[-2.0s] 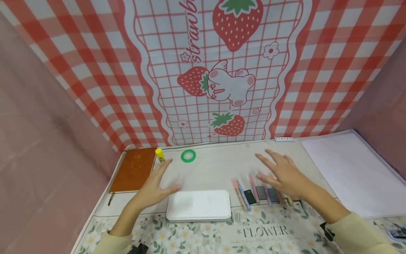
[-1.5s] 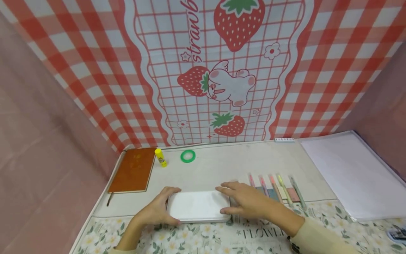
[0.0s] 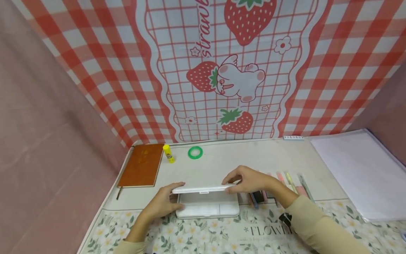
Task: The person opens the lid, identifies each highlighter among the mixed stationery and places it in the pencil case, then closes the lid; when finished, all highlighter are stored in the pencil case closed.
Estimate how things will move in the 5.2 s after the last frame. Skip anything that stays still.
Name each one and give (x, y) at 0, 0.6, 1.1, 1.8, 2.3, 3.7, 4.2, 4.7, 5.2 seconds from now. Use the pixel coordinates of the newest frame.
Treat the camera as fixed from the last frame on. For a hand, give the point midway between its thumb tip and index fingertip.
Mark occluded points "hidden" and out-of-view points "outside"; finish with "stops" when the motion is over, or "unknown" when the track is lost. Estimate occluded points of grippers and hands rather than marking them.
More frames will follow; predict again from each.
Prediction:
white hinged pencil case: (206, 200) (207, 192) stops
brown highlighter with orange tip: (249, 196) (249, 196) (249, 196) (245, 193) (249, 186) (198, 191) stops
right hand: (223, 188) (222, 161) (226, 161) (243, 189) (249, 181) (195, 191) (194, 190) (215, 176) (246, 173)

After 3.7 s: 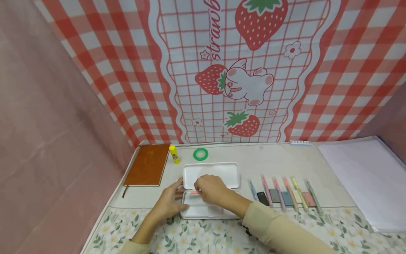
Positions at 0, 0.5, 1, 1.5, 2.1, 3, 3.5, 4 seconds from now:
blue highlighter: (254, 193) (254, 193) (254, 193) (254, 193) (256, 198) (220, 182) (202, 188) (201, 196)
right hand: (200, 192) (199, 192) (221, 179) (252, 176) (251, 188) (216, 182) (196, 188) (196, 196)

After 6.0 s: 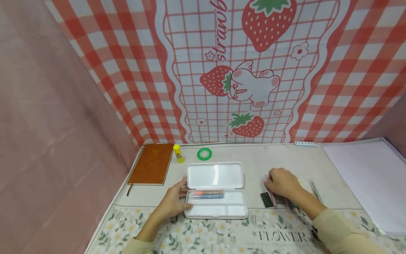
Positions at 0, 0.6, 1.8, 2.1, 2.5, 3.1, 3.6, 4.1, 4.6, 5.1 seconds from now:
pink highlighter: (271, 192) (272, 179) (210, 188) (208, 194) (207, 198) stops
purple highlighter with pink tip: (284, 196) (284, 196) (284, 196) (284, 196) (284, 196) (284, 196) (284, 196) (284, 196) (284, 196) (289, 183)
right hand: (268, 182) (262, 170) (197, 189) (195, 193) (195, 199) (197, 195) (243, 174) (285, 172) (279, 183) (278, 170)

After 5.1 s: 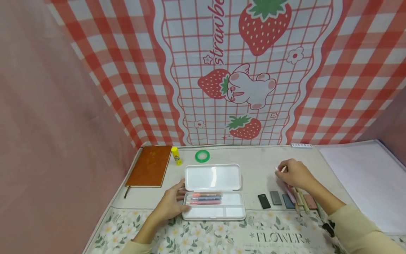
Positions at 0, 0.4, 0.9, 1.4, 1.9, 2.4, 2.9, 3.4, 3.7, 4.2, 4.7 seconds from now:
purple highlighter with pink tip: (286, 184) (273, 169) (221, 179) (202, 194) (204, 199) stops
peach-orange highlighter: (294, 198) (294, 198) (294, 198) (294, 198) (294, 198) (294, 198) (294, 198) (294, 197) (293, 196) (287, 179) (241, 181)
right hand: (275, 172) (260, 161) (210, 175) (189, 196) (190, 198) (219, 180) (278, 174) (288, 187) (288, 183) (277, 175) (233, 178)

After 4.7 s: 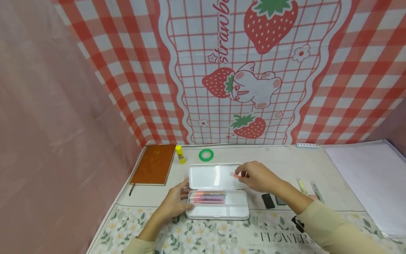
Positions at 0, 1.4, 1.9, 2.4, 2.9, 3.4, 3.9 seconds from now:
peach-orange highlighter: (245, 180) (228, 194) stops
yellow highlighter: (305, 193) (305, 193) (305, 193) (308, 196) (299, 183) (252, 181) (226, 190)
right hand: (237, 177) (241, 178) (294, 179) (302, 188) (289, 177) (244, 177) (219, 188)

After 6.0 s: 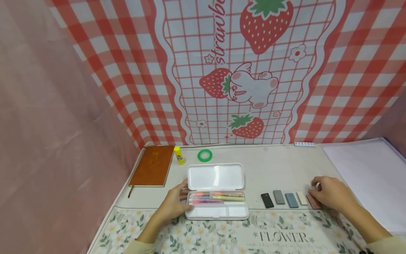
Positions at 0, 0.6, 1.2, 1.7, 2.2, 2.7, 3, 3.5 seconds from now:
green highlighter: (320, 199) (320, 196) (254, 181) (227, 196) (226, 201) (227, 201) (227, 201) hidden
right hand: (309, 189) (314, 185) (245, 177) (221, 195) (221, 200) (236, 164) (234, 168) (237, 193)

